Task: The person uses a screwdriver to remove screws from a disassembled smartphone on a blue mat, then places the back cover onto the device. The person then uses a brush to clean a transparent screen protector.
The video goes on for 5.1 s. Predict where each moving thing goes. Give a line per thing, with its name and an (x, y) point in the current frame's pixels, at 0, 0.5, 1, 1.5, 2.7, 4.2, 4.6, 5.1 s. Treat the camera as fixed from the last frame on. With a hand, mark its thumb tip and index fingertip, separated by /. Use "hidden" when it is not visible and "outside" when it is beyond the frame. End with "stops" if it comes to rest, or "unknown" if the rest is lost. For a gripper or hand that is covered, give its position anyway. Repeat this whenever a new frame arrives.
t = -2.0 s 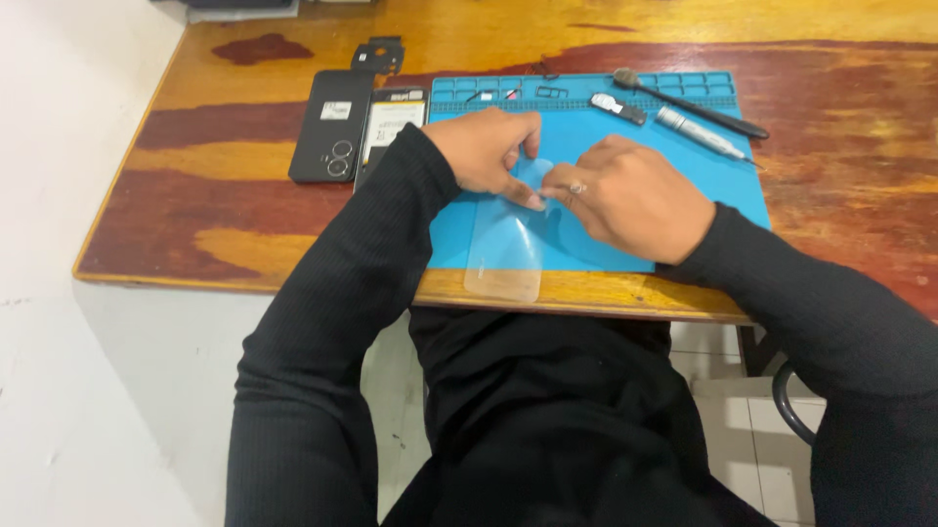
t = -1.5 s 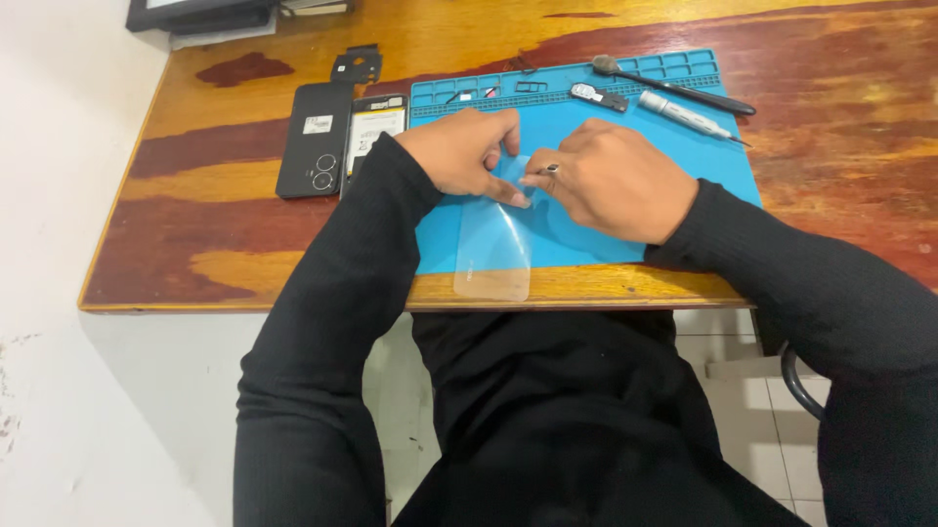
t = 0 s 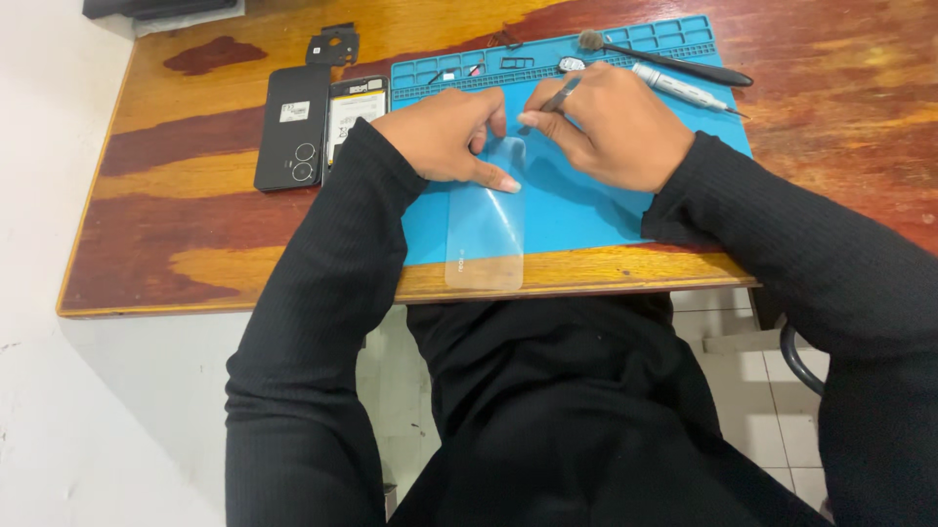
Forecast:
metal scraper tool: (553, 102) (546, 123) (540, 119) (544, 112) (547, 111) (660, 525) (662, 519) (665, 511)
right hand: (529, 121)/(536, 117) (525, 152)/(522, 144) (522, 142)/(527, 134) (525, 138)/(537, 136) (521, 138)/(526, 132) outside/(684, 478) outside/(690, 496) (552, 512)/(674, 460)

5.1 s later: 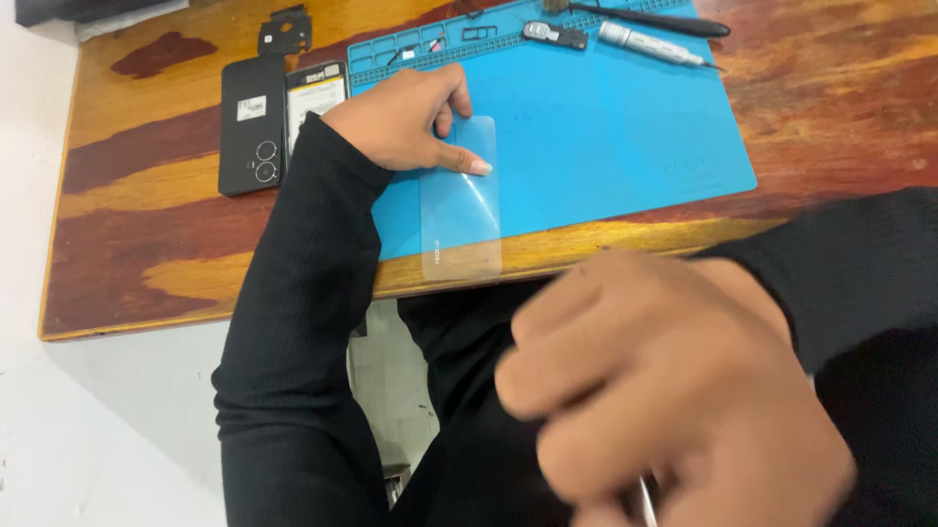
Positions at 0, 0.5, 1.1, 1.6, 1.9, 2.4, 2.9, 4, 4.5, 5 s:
metal scraper tool: (645, 501) (563, 24) (550, 64) (544, 55) (536, 41) (561, 46) (547, 59) (510, 81) (499, 48) (565, 64)
left hand: (480, 176)/(455, 115) (484, 174)/(459, 117) (486, 174)/(470, 110) (500, 169)/(493, 105) (498, 166)/(492, 103) (501, 167)/(494, 103) (498, 171)/(494, 107) (471, 91)/(452, 76) (433, 54)/(425, 47) (475, 145)/(475, 96)
right hand: (529, 513)/(656, 445) (586, 38)/(579, 71) (560, 66)/(570, 100) (556, 56)/(568, 98) (548, 51)/(558, 93) (540, 66)/(543, 78) (530, 76)/(535, 92) (514, 97)/(535, 116) (531, 76)/(537, 70) (537, 96)/(546, 112)

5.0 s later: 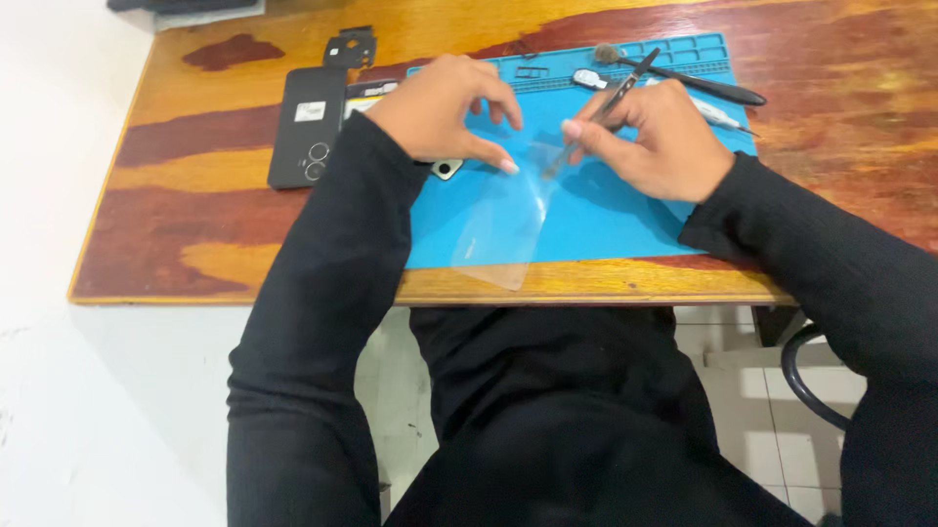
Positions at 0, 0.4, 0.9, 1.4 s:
metal scraper tool: (602, 111) (593, 113) (605, 89) (583, 126)
left hand: (506, 174)/(513, 129) (507, 198)/(521, 138) stops
right hand: (573, 136)/(578, 153) (568, 137)/(574, 158) (573, 98)/(572, 116) (561, 149)/(563, 165)

